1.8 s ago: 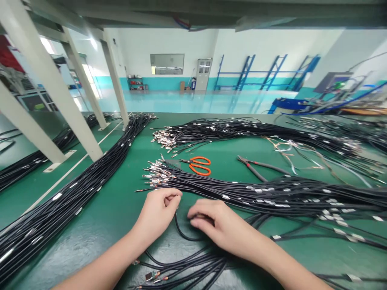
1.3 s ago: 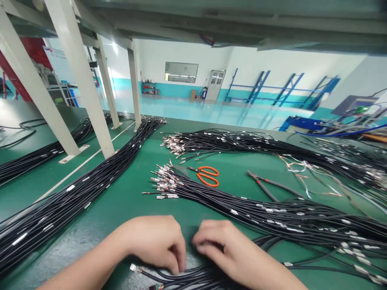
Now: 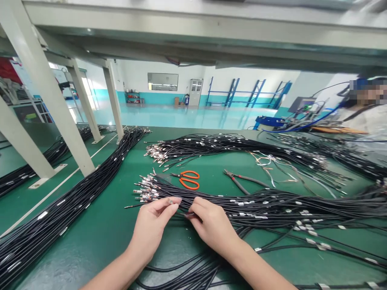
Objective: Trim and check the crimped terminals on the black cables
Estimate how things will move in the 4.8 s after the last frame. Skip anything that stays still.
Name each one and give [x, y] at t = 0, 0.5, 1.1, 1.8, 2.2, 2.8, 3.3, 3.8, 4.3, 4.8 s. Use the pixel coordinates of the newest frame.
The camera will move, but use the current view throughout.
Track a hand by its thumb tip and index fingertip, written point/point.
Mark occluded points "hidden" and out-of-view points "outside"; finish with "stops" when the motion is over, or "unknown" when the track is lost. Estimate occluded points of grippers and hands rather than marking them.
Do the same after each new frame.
thin black tweezers: [189, 214] [210, 199] [205, 199] [205, 199] [204, 200] [205, 200] [205, 199] [205, 199] [205, 199] [207, 194]
black cable with crimped terminal: [181, 209] [198, 209] [193, 208] [193, 208] [193, 209] [193, 208] [193, 208] [192, 207] [192, 207] [198, 232]
left hand: [177, 203]/[181, 202] [196, 211]/[198, 214] [192, 210]/[192, 206] [192, 210]/[191, 209] [192, 210]/[195, 212] [190, 211]/[194, 210] [190, 212]/[193, 209] [192, 211]/[192, 209] [191, 210]/[190, 209] [197, 228]/[202, 233]
right hand: [192, 213]/[189, 217] [199, 202]/[202, 210] [195, 202]/[197, 210] [195, 203]/[196, 210] [195, 205]/[197, 213] [195, 203]/[199, 212] [195, 202]/[198, 212] [195, 201]/[198, 212] [195, 202]/[199, 212] [208, 196]/[208, 202]

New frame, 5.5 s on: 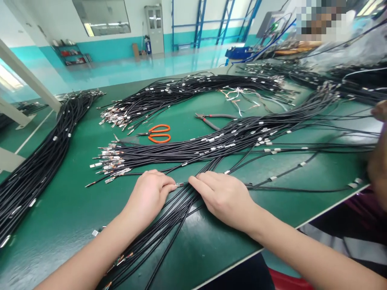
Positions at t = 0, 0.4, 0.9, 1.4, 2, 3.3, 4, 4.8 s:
thin black tweezers: [249, 185] [248, 187] [247, 188] [246, 188] [245, 187] [244, 187] [243, 187] [240, 182]

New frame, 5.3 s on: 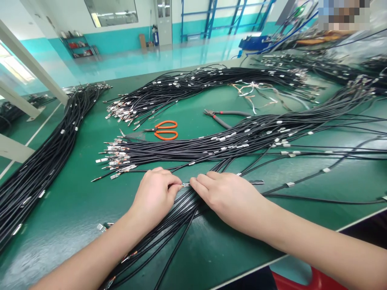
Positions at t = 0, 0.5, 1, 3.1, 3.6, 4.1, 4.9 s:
thin black tweezers: [255, 183] [254, 178] [192, 158] hidden hidden [196, 189] [185, 162]
black cable with crimped terminal: [185, 185] [185, 184] [179, 168] hidden hidden hidden hidden
left hand: [179, 184]/[184, 188] [179, 183]/[184, 188] [174, 170]/[178, 172] unknown
right hand: [204, 191]/[196, 187] [204, 186]/[199, 188] [183, 164]/[198, 170] unknown

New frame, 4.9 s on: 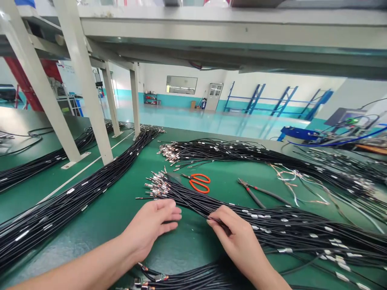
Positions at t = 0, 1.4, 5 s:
thin black tweezers: [216, 221] [230, 221] hidden
black cable with crimped terminal: [193, 209] [212, 224] [199, 215]
left hand: [176, 201]/[180, 205] [212, 227]/[212, 231] [204, 213]/[198, 209]
right hand: [211, 218]/[208, 224] [218, 220]/[223, 233] [205, 240]/[200, 229]

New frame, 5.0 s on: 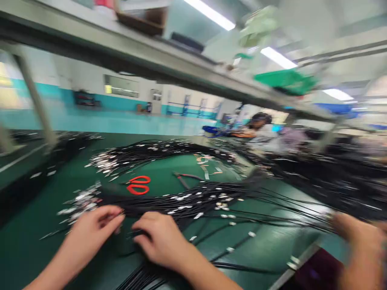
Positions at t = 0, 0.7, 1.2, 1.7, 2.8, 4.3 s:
thin black tweezers: hidden [125, 263] [111, 286] hidden [150, 213] [148, 218]
black cable with crimped terminal: [127, 219] [105, 261] hidden hidden hidden hidden
left hand: [129, 215]/[126, 214] [40, 167]/[50, 164] outside/[110, 283] unknown
right hand: [133, 241]/[130, 233] [134, 251]/[117, 269] [135, 267]/outside [148, 208]/[145, 212] [142, 212]/[137, 215] [140, 218]/[147, 229]

